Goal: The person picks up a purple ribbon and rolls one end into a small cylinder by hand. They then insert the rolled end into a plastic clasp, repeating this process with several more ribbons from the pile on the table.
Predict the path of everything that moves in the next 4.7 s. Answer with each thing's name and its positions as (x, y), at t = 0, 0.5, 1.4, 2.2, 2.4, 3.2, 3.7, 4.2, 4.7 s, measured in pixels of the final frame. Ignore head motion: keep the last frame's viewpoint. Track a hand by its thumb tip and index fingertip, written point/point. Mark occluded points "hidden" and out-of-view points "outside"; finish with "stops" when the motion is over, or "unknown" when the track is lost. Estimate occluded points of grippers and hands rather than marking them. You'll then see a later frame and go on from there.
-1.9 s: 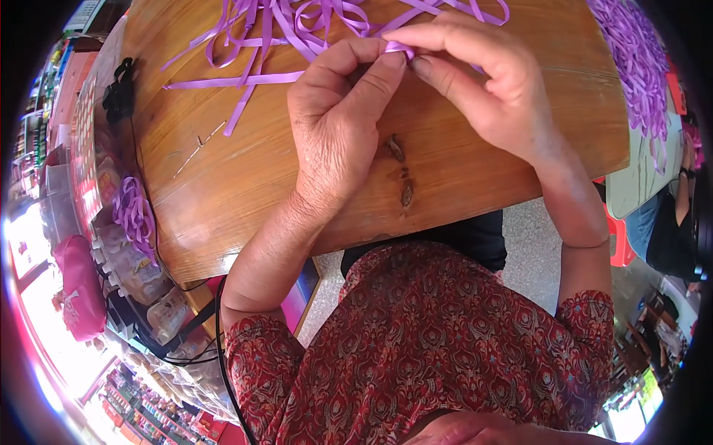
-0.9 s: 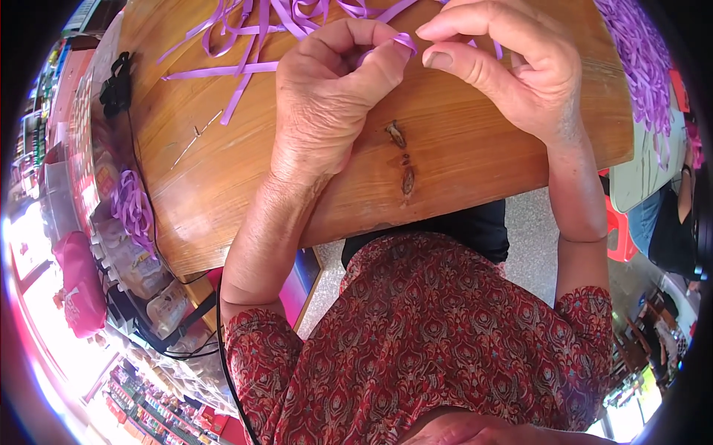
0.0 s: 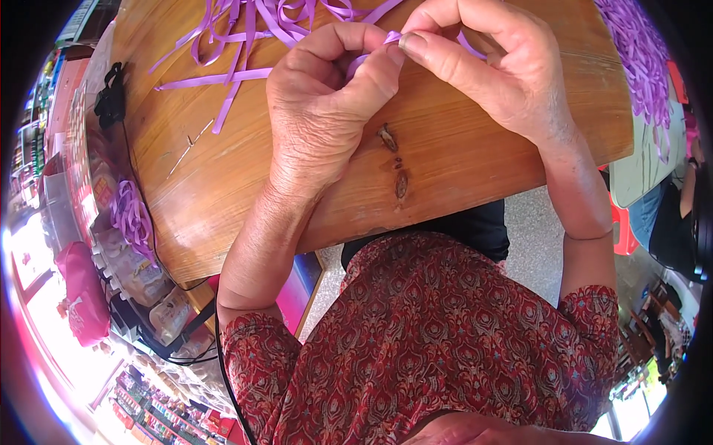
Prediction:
purple ribbon with plastic clasp: (391, 39) (399, 36) (401, 44) (395, 40) (397, 40) (358, 125) (361, 119) (365, 112) (364, 113)
left hand: (395, 51)/(389, 41) (385, 50)/(388, 32) (395, 59)/(397, 42) (383, 54)/(393, 40) (386, 55)/(391, 41) (390, 63)/(385, 46) (388, 60)/(391, 47) (353, 41)/(353, 34) (362, 47)/(363, 45)
right hand: (420, 36)/(414, 23) (430, 43)/(410, 29) (439, 44)/(440, 32) (443, 46)/(427, 21) (444, 49)/(431, 29) (453, 42)/(447, 15) (432, 66)/(412, 29) (426, 59)/outside (440, 53)/(440, 34)

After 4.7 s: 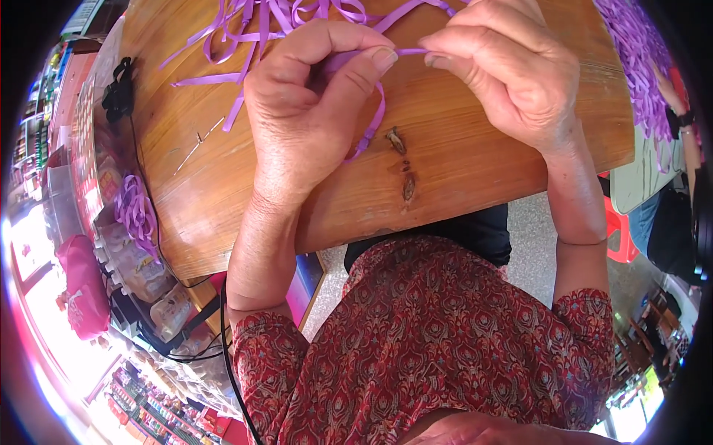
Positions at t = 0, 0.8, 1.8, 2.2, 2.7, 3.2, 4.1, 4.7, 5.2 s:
purple ribbon with plastic clasp: (379, 115) outside (422, 7) (502, 2) (470, 18) (442, 8) (427, 71) (435, 60) (448, 70)
left hand: (379, 51)/(380, 49) (332, 36)/(335, 17) (306, 54)/(304, 60) (184, 100)/(183, 103) (178, 121)/(181, 109) (141, 106)/(151, 95) (368, 46)/(372, 20) (403, 65)/(402, 47) (411, 74)/(409, 60)

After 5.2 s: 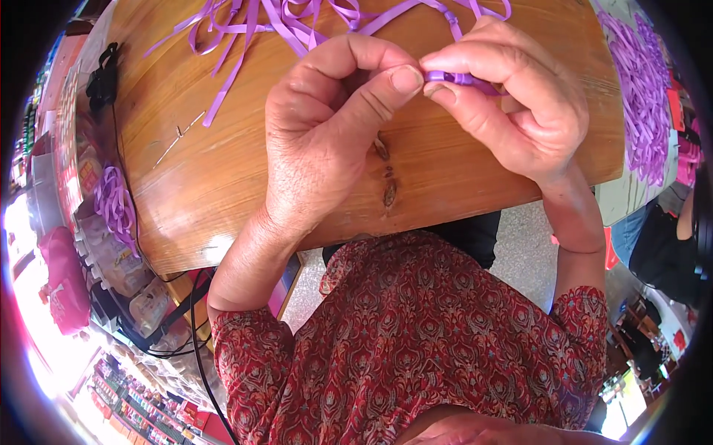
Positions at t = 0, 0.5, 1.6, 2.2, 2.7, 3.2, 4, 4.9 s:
purple ribbon with plastic clasp: (448, 78) (420, 74) (427, 75) (433, 69) (445, 75) (440, 63) (435, 85) (463, 148)
left hand: (410, 78)/(409, 64) (386, 69)/(388, 47) (408, 86)/(409, 65) (397, 73)/(404, 46) (420, 57)/(423, 21) (379, 27)/(388, 17) (405, 29)/(414, 16) (377, 37)/(412, 26)
right hand: (442, 88)/(438, 57) (450, 79)/(423, 19) (444, 86)/(441, 55) (459, 55)/(441, 19) (483, 86)/(495, 53) (445, 88)/(474, 69) (461, 48)/outside (528, 66)/(508, 19)

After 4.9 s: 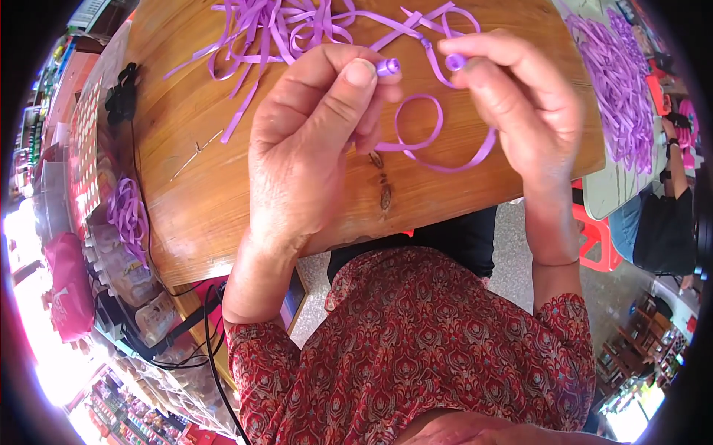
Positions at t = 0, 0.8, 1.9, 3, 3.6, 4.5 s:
purple ribbon with plastic clasp: (429, 145) (413, 134) (410, 134) (409, 141) (407, 142) (414, 137)
left hand: (355, 64)/(382, 54) (375, 71)/(384, 61) (388, 104)/(389, 84) (397, 111)/(398, 87) (398, 112)/(399, 96) (398, 119)/(406, 110)
right hand: (477, 72)/(456, 37) (424, 87)/(417, 61) (428, 91)/(419, 71) (433, 100)/(428, 82) (427, 102)/(424, 84) (430, 118)/(429, 95)

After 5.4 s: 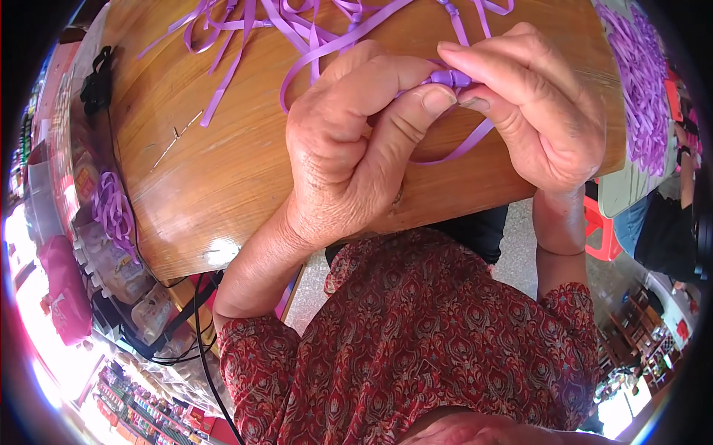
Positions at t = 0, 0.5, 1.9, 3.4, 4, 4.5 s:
purple ribbon with plastic clasp: (466, 145) (469, 116) (452, 150) hidden hidden hidden
purple ribbon with plastic clasp: (450, 9) (450, 9) (450, 9) (450, 9) (450, 9) (475, 17)
left hand: (442, 100)/(444, 77) (466, 133)/(470, 90) (497, 252)/(484, 229) (402, 79)/(409, 76) (364, 44)/(368, 43) (403, 61)/(430, 22)
right hand: (461, 97)/(452, 45) (482, 117)/(467, 64) (500, 208)/(489, 170) unknown

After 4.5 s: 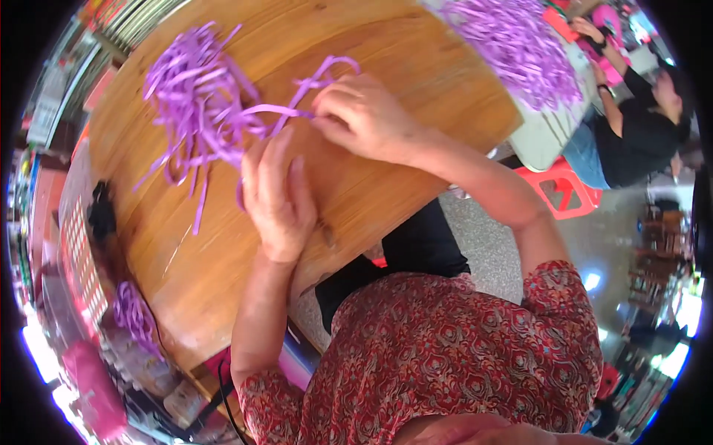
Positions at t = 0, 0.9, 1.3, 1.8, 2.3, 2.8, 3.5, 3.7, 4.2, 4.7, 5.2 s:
purple ribbon with plastic clasp: (306, 115) (320, 149) (302, 116) (257, 166) (253, 166) (318, 144) (313, 154) (303, 144) (287, 140) (289, 147) (286, 163)
left hand: (293, 158)/(291, 129) (324, 164)/(320, 138) (233, 148)/(225, 136) (319, 158)/(328, 145) (314, 157)/(299, 125) (308, 156)/(307, 151) (297, 150)/(292, 143) (298, 153)/(294, 144) (301, 151)/(297, 143) (290, 153)/(292, 148) (292, 156)/(292, 153)
right hand: (327, 122)/(332, 118) (331, 138)/(311, 130) (408, 95)/(396, 88) (333, 159)/(322, 148) (338, 146)/(322, 140) (343, 135)/(331, 124) (331, 160)/(319, 160) (322, 152)/(300, 145) (314, 143)/(287, 137) (308, 157)/(289, 136) (312, 152)/(283, 140)

